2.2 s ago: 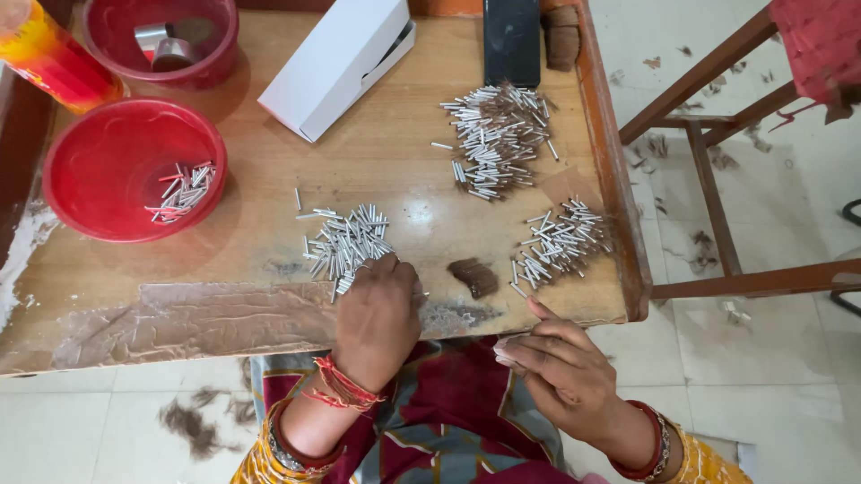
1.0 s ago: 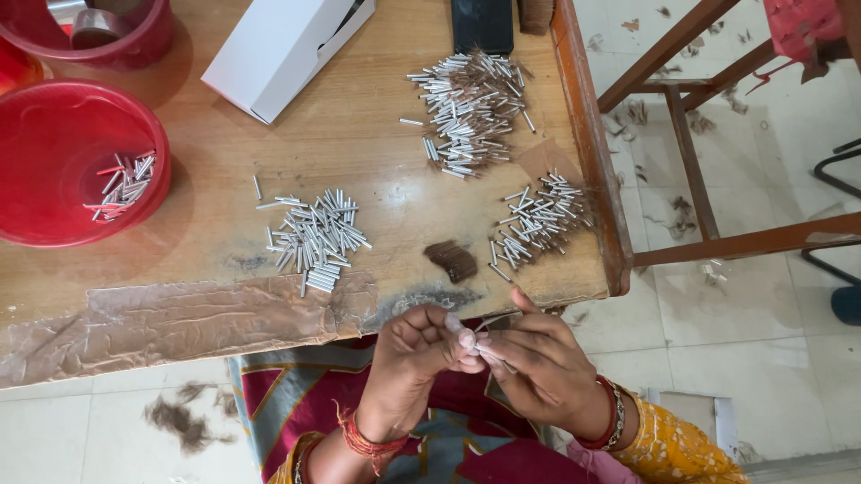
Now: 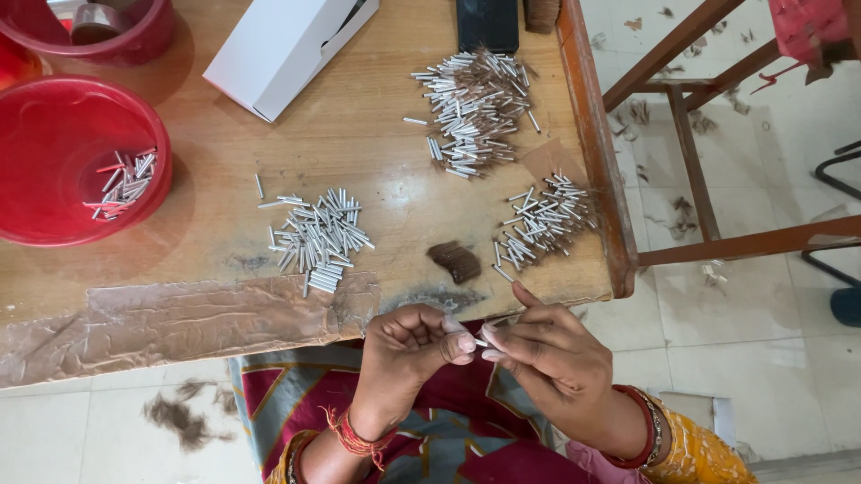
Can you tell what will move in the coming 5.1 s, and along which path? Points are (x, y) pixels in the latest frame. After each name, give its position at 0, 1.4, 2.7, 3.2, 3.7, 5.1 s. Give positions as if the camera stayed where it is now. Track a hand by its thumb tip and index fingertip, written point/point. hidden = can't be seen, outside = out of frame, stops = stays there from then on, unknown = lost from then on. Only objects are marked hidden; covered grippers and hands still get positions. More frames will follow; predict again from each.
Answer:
left hand: (460, 339)/(455, 327) (460, 261)/(447, 238) (466, 280)/(467, 243) (431, 295)/(414, 273) (461, 342)/(463, 337) (325, 288)/(327, 280)
right hand: (499, 357)/(492, 333) (551, 284)/(544, 258) (493, 323)/(490, 310) (496, 329)/(481, 309) (495, 347)/(492, 337) (504, 347)/(486, 328)

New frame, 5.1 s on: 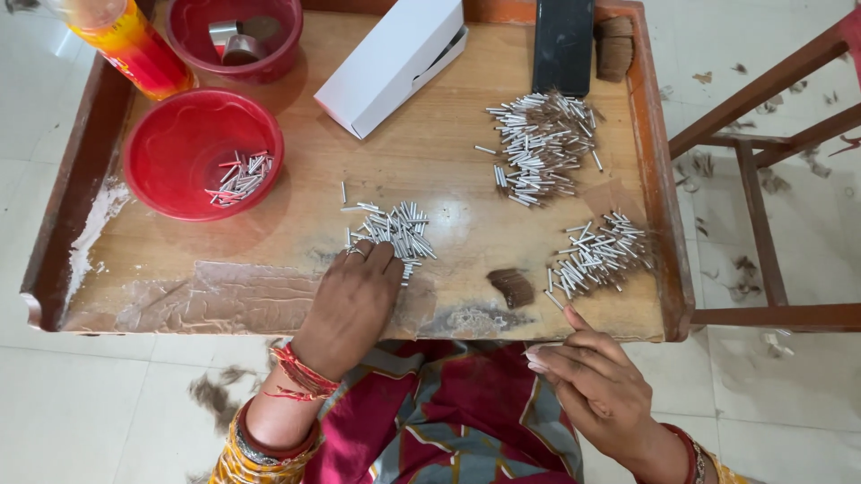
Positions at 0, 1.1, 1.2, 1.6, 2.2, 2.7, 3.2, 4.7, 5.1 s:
left hand: (388, 287)/(391, 280) (517, 349)/(512, 340) (516, 348)/(509, 336) (509, 344)/(505, 334) (510, 353)/(506, 341) (526, 338)/(524, 328) (512, 297)/(512, 280) (480, 314)/(468, 288) (510, 353)/(505, 345)
right hand: (550, 366)/(535, 344) (541, 368)/(540, 350) (535, 360)/(537, 341) (536, 357)/(531, 336) (543, 373)/(537, 346) (564, 361)/(556, 337) (564, 337)/(535, 322) (538, 355)/(528, 330) (531, 371)/(531, 354)

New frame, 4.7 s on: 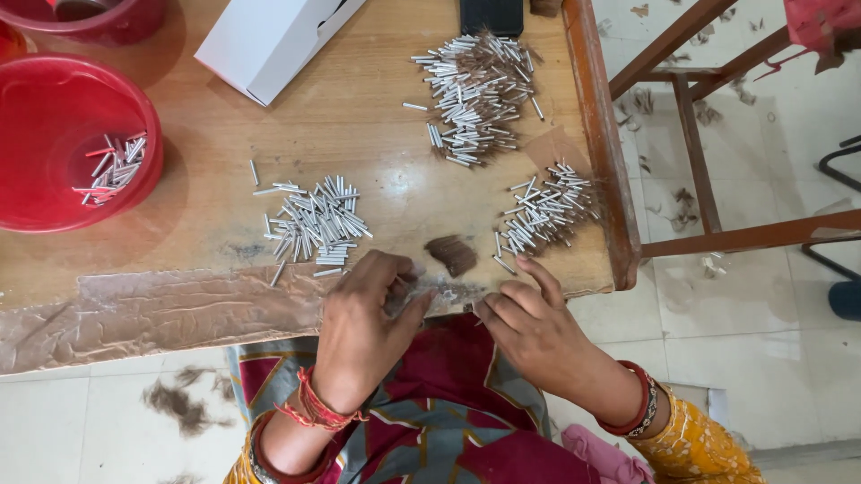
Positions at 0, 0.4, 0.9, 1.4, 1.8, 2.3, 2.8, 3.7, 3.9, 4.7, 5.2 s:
left hand: (428, 298)/(411, 271) (463, 334)/(458, 325) (468, 342)/(471, 341) (318, 283)/(316, 277) (458, 334)/(467, 313) (470, 339)/(471, 326) (458, 322)/(450, 312) (461, 331)/(458, 322) (464, 337)/(459, 328) (458, 266)/(454, 248) (467, 285)/(463, 253)
right hand: (493, 329)/(481, 304) (488, 347)/(486, 331) (491, 350)/(484, 332) (510, 341)/(492, 324) (504, 348)/(496, 332) (495, 354)/(494, 342) (494, 336)/(484, 317) (503, 350)/(490, 323) (500, 352)/(489, 328) (515, 303)/(483, 296) (484, 309)/(479, 293)

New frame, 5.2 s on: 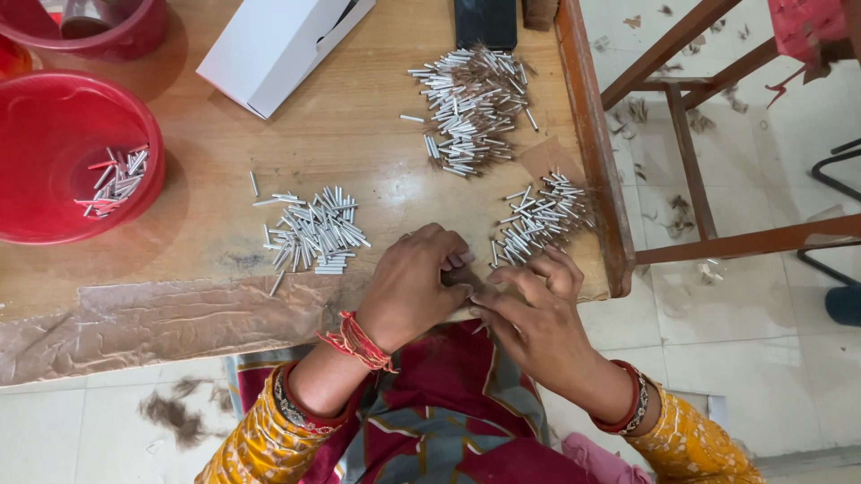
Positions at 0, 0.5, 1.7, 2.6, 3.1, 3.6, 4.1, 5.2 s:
thin metal pin tool: hidden hidden hidden hidden (498, 314) (496, 317) hidden (485, 325)
left hand: (466, 291)/(461, 260) (462, 281)/(454, 250) (462, 341)/(459, 337) (322, 278)/(319, 267) (466, 334)/(467, 315) (465, 337)/(463, 322) (458, 328)/(454, 318) (450, 270)/(446, 251)
right hand: (482, 315)/(478, 299) (486, 323)/(480, 315) (484, 357)/(485, 322) (507, 342)/(484, 321) (497, 350)/(494, 338) (492, 355)/(490, 338) (487, 343)/(480, 320) (510, 309)/(479, 298)

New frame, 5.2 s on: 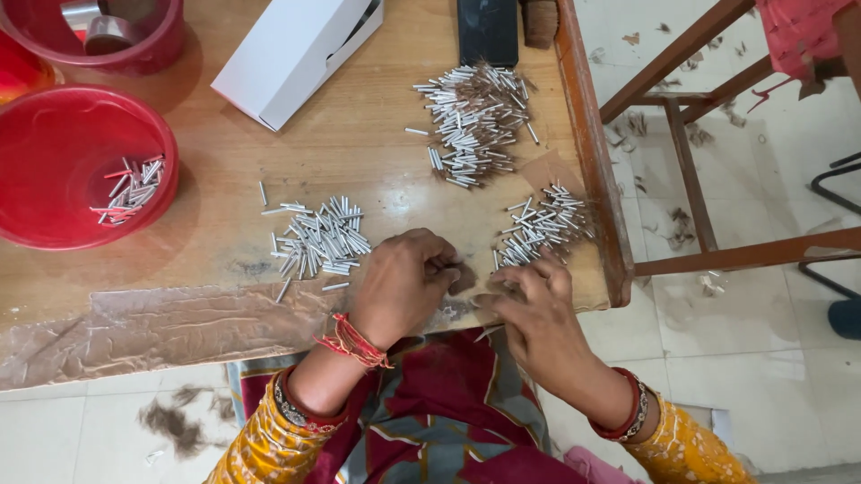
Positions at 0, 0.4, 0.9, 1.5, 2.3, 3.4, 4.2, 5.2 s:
left hand: (453, 276)/(449, 257) (456, 286)/(457, 266) (467, 301)/(460, 265) (441, 285)/(424, 259) (462, 342)/(458, 336) (450, 337)/(456, 314) (467, 340)/(464, 331) (461, 336)/(452, 326)
right hand: (512, 315)/(481, 304) (502, 318)/(484, 308) (483, 320)/(481, 315) (487, 331)/(477, 316) (482, 356)/(482, 330) (500, 349)/(493, 337) (490, 360)/(489, 343) (487, 353)/(485, 325)

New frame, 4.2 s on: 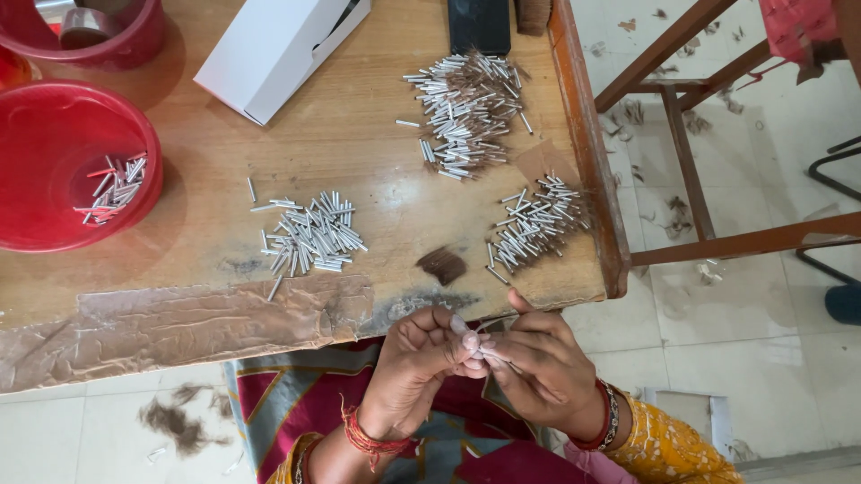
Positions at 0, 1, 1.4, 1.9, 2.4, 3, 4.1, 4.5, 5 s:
small silver metal tube: (483, 340) (474, 336) (477, 338) (511, 276) hidden hidden hidden hidden hidden
left hand: (466, 338)/(463, 328) (460, 334)/(451, 324) (460, 332)/(452, 322) (450, 287)/(444, 271) (455, 281)/(456, 265) (461, 296)/(456, 262) (451, 342)/(441, 326) (456, 349)/(459, 349) (439, 345)/(441, 339)
right hand: (490, 358)/(488, 341) (487, 351)/(485, 323) (490, 352)/(484, 330) (531, 289)/(524, 272) (511, 312)/(478, 301) (474, 318)/(474, 309) (479, 347)/(478, 331) (481, 364)/(477, 332) (497, 357)/(480, 342)

